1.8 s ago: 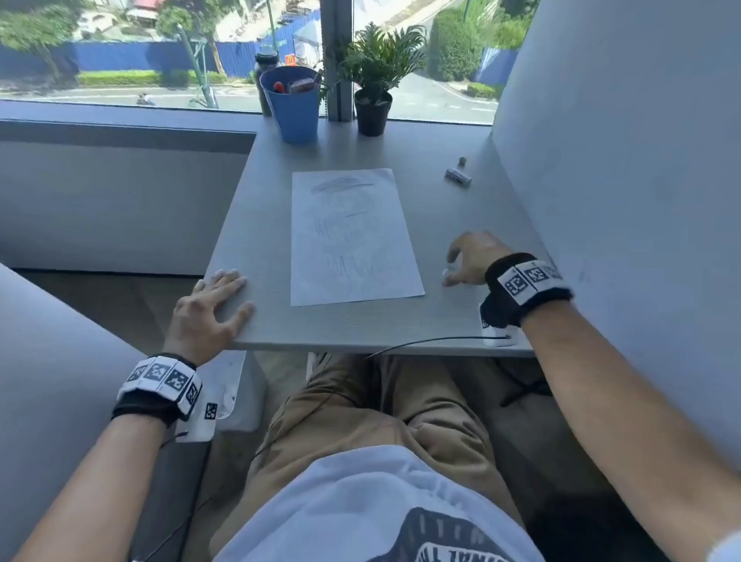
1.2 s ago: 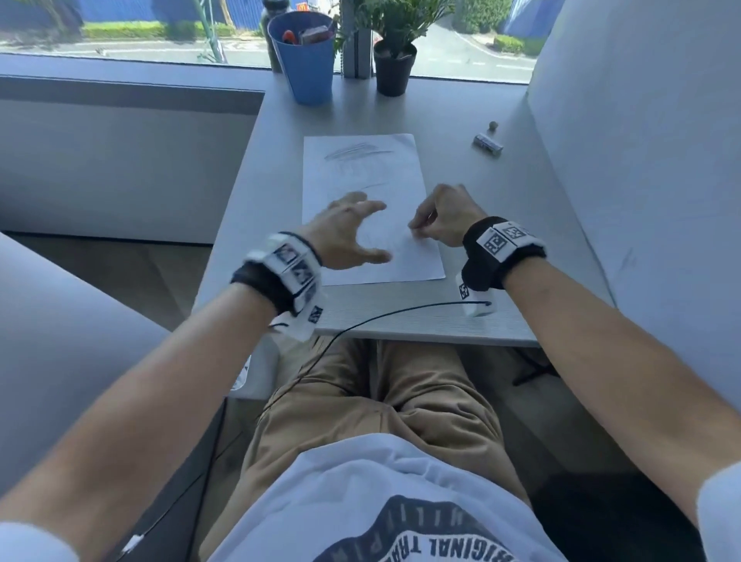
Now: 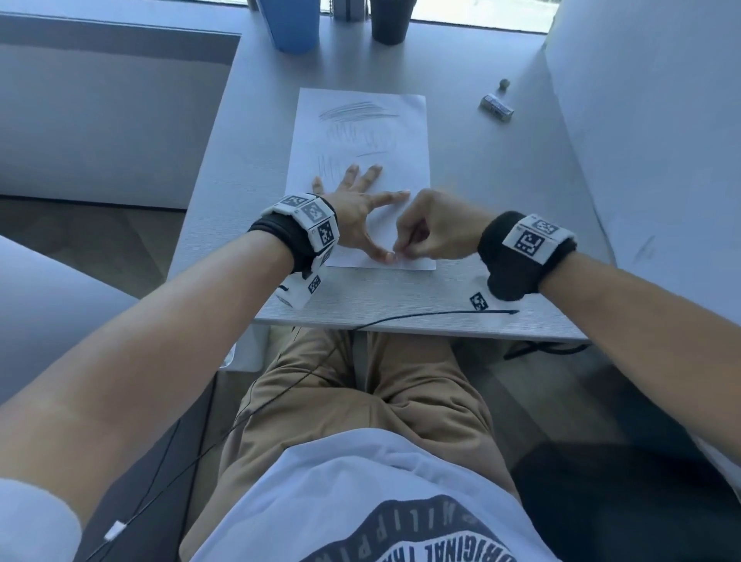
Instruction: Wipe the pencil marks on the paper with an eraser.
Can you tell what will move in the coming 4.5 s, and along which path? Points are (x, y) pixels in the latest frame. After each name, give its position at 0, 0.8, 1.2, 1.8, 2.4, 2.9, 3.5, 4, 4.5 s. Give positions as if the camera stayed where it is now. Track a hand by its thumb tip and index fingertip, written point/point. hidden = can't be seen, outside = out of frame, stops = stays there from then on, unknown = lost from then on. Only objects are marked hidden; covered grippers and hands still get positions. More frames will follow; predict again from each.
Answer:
small white eraser: (398, 254) (399, 200) hidden hidden hidden hidden hidden (388, 202) hidden
left hand: (394, 265)/(404, 192) (392, 266)/(393, 185) (392, 266)/(386, 180) (389, 266)/(386, 179) (389, 269)/(388, 178) (387, 270)/(388, 184) (387, 269)/(387, 182) (370, 265)/(383, 182) (367, 268)/(377, 187)
right hand: (412, 244)/(407, 248) (407, 204)/(405, 207) (403, 206)/(402, 209) (396, 219)/(394, 223) (400, 229)/(400, 233) (394, 219)/(393, 222) (387, 216)/(389, 222) (398, 204)/(402, 205) (381, 217)/(379, 222)

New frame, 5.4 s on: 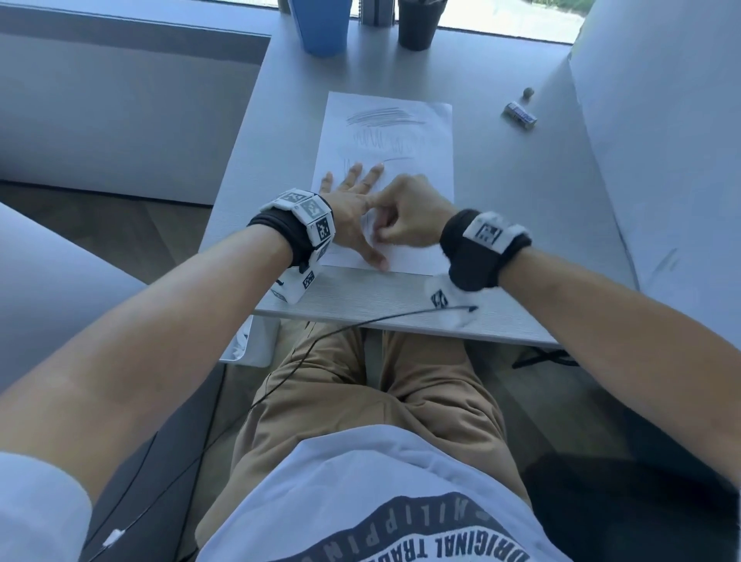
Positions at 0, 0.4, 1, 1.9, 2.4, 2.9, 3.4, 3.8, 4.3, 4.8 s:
left hand: (386, 272)/(397, 187) (388, 274)/(396, 185) (366, 268)/(388, 183) (373, 274)/(386, 186) (374, 275)/(383, 179) (376, 275)/(377, 171) (374, 274)/(379, 178) (372, 277)/(383, 176) (369, 277)/(382, 176) (347, 269)/(369, 183)
right hand: (390, 233)/(390, 236) (400, 201)/(401, 207) (405, 198)/(404, 201) (389, 210)/(388, 215) (393, 203)/(395, 207) (385, 200)/(388, 205) (380, 198)/(385, 201) (371, 236)/(374, 240) (379, 246)/(384, 250) (397, 216)/(394, 221)

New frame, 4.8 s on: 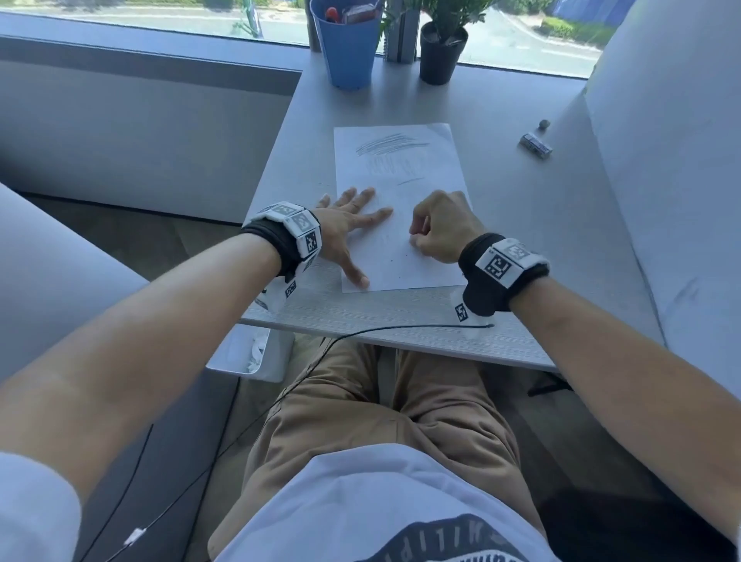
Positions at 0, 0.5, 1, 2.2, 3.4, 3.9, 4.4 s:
white paper with pencil marks: (401, 203) (403, 202) (401, 202) (400, 200) (386, 207) (388, 208) (387, 223)
small white eraser: (412, 241) (420, 230) (395, 223) hidden hidden hidden (432, 229)
left hand: (366, 287)/(389, 207) (366, 287)/(390, 207) (367, 289)/(388, 208) (370, 289)/(386, 208) (386, 292)/(389, 202) (384, 292)/(389, 204) (375, 272)/(393, 219)
right hand: (415, 238)/(412, 243) (420, 229)/(420, 232) (401, 222)/(397, 228) (384, 227)/(383, 232) (398, 229)/(398, 231) (393, 235)/(394, 238) (434, 226)/(431, 223)

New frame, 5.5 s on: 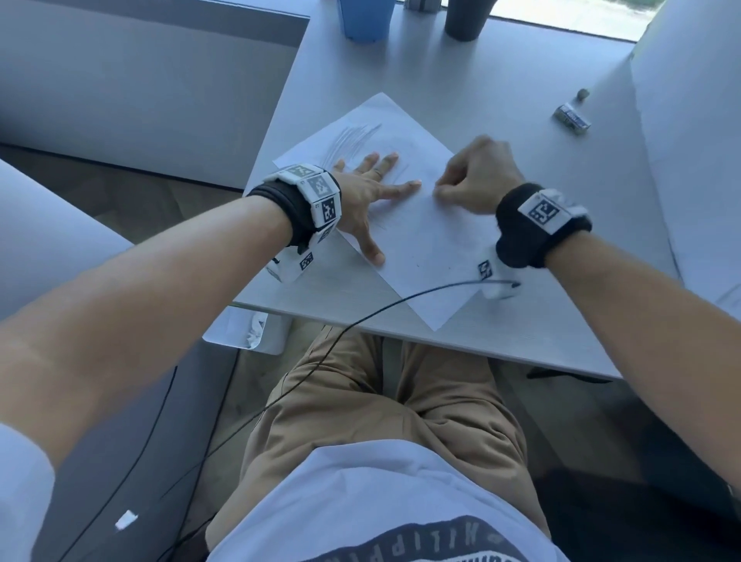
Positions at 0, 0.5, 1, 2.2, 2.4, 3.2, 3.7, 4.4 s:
small white eraser: (438, 192) hidden hidden hidden hidden hidden (419, 177) (417, 177)
left hand: (380, 264)/(416, 180) (383, 268)/(414, 181) (389, 266)/(412, 179) (399, 267)/(411, 185) (399, 267)/(412, 170) (398, 268)/(411, 171) (375, 243)/(411, 170) (366, 251)/(407, 159)
right hand: (438, 190)/(437, 197) (418, 212)/(416, 221) (405, 228)/(402, 236) (403, 224)/(401, 231) (431, 181)/(430, 186) (402, 225)/(403, 231) (427, 179)/(426, 183) (426, 173)/(426, 179)

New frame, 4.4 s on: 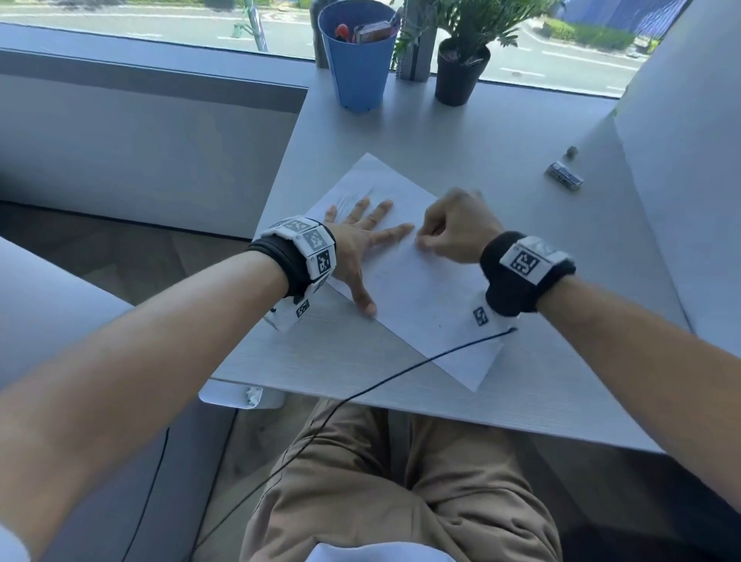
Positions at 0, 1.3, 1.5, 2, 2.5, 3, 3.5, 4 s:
white paper with pencil marks: (415, 260) (414, 260) (414, 261) (415, 262) (415, 262) (416, 280) stops
small white eraser: (418, 242) hidden hidden hidden hidden (461, 256) (391, 262) (399, 235)
left hand: (370, 318)/(407, 223) (373, 320)/(405, 223) (371, 323)/(406, 225) (372, 325)/(403, 226) (373, 323)/(404, 223) (386, 315)/(399, 240) (378, 317)/(389, 216) (378, 318)/(390, 215)
right hand: (427, 239)/(427, 244) (417, 240)/(416, 248) (396, 269)/(394, 278) (384, 278)/(384, 285) (397, 275)/(394, 278) (465, 255)/(457, 258) (407, 256)/(399, 265) (406, 232)/(401, 237)

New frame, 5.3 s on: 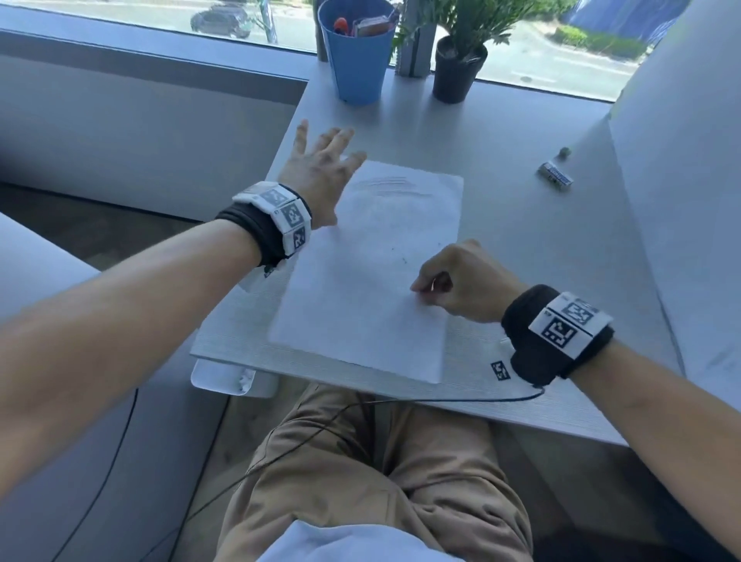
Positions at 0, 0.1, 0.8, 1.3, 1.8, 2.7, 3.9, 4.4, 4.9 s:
white paper with pencil marks: (377, 261) (365, 255) (369, 255) (370, 257) (377, 258) (374, 259) (380, 262) (387, 263) (393, 264)
small white eraser: (419, 291) (436, 258) (388, 252) (374, 276) (371, 291) (399, 260) (443, 261) (453, 274) (454, 275)
left hand: (336, 225)/(360, 155) (354, 216)/(357, 172) (358, 323)/(373, 230) (354, 326)/(384, 235) (351, 331)/(392, 237) (345, 332)/(399, 244) (347, 317)/(392, 245) (415, 371)/(445, 325) (409, 329)/(436, 286)
right hand: (425, 292)/(419, 288) (438, 263)/(432, 260) (394, 248)/(389, 249) (385, 270)/(378, 275) (384, 289)/(377, 293) (407, 263)/(399, 268) (444, 263)/(445, 262) (454, 275)/(456, 275) (456, 276)/(456, 277)

